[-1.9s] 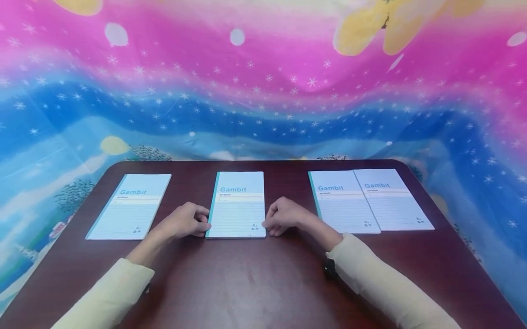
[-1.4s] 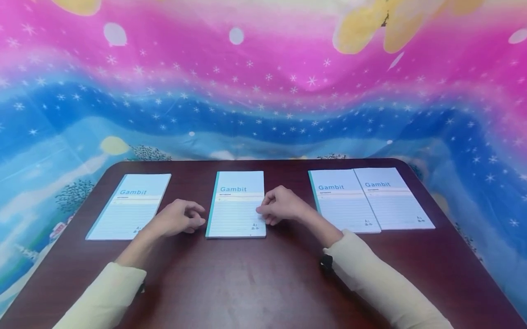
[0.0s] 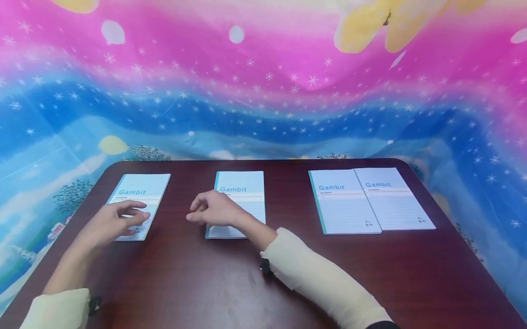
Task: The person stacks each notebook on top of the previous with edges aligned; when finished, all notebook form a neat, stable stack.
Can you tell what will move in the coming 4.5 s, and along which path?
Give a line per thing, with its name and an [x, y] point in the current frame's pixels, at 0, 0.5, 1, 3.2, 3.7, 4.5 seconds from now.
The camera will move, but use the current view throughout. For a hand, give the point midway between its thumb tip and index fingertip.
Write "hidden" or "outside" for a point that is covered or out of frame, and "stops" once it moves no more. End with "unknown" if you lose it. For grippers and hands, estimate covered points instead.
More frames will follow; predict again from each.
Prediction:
light blue Gambit notebook: [131, 201] [131, 201] [131, 201] [129, 208] [128, 211] [127, 207]
left hand: [149, 212] [128, 215] [115, 213] unknown
right hand: [191, 216] [172, 221] [162, 226] [149, 249] [149, 253] [151, 234]

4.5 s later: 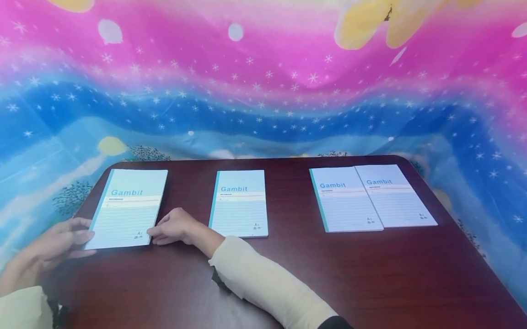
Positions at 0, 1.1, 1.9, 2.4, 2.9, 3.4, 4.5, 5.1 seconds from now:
light blue Gambit notebook: [128, 208] [136, 203] [152, 195] [159, 193] [168, 191] [182, 185] [209, 178] [222, 176]
left hand: [97, 233] [107, 226] [122, 214] [131, 212] [141, 210] [155, 205] [183, 198] [198, 195]
right hand: [152, 235] [160, 227] [177, 220] [185, 219] [194, 217] [208, 212] [238, 206] [252, 204]

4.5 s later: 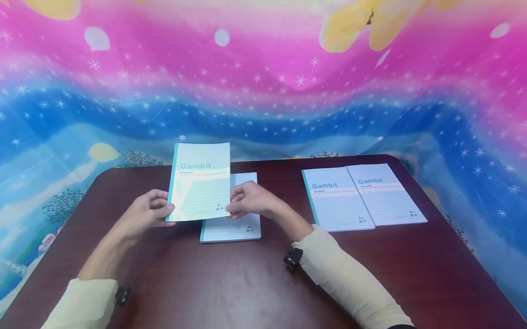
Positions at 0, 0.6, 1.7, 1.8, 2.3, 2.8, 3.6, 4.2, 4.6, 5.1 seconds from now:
light blue Gambit notebook: [200, 181] [214, 179] [233, 181] [233, 182] [233, 194] [231, 199] [231, 203] stops
left hand: [175, 202] [190, 198] [207, 202] [208, 203] [209, 214] [208, 221] [205, 225] [206, 226] [206, 224] [207, 220]
right hand: [230, 209] [244, 206] [262, 207] [263, 209] [262, 220] [261, 226] [261, 229] [262, 231] [262, 230] [265, 223]

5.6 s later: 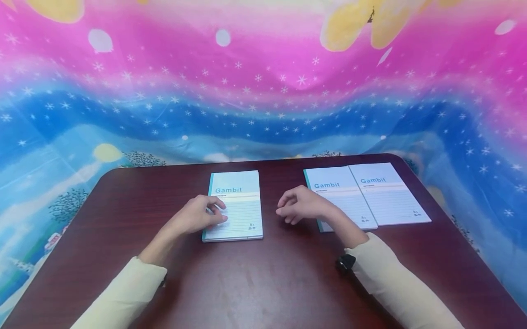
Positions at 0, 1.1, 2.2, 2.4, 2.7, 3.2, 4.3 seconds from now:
left hand: [227, 215] [272, 213] [311, 212] [317, 213] [324, 215] [324, 219] [325, 220]
right hand: [280, 213] [318, 203] [356, 204] [360, 204] [362, 205] [357, 211] [367, 217]

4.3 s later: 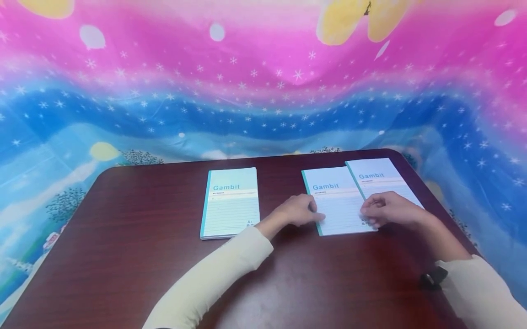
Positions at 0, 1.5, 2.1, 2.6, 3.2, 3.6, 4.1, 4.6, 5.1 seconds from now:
light blue Gambit notebook: [338, 200] [339, 199] [338, 195] [338, 190] [333, 185] [328, 183] [320, 178] [316, 177] [309, 176]
left hand: [323, 216] [315, 204] [323, 207] [319, 205] [313, 200] [309, 199] [299, 194] [293, 194] [286, 194]
right hand: [365, 213] [375, 220] [371, 220] [368, 214] [364, 210] [359, 206] [352, 201] [348, 199] [341, 196]

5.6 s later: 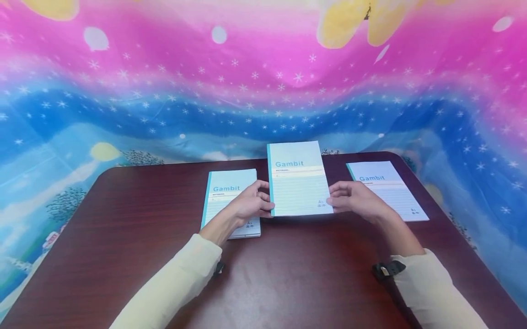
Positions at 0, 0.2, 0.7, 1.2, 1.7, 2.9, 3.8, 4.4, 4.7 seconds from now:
light blue Gambit notebook: [298, 177] [293, 176] [283, 176] [272, 176] [259, 176] [236, 182] [232, 194] [231, 199] [231, 200]
left hand: [276, 196] [271, 194] [260, 195] [248, 195] [235, 192] [210, 202] [208, 214] [207, 219] [206, 220]
right hand: [330, 199] [325, 197] [313, 195] [301, 195] [285, 196] [267, 203] [261, 214] [261, 220] [261, 221]

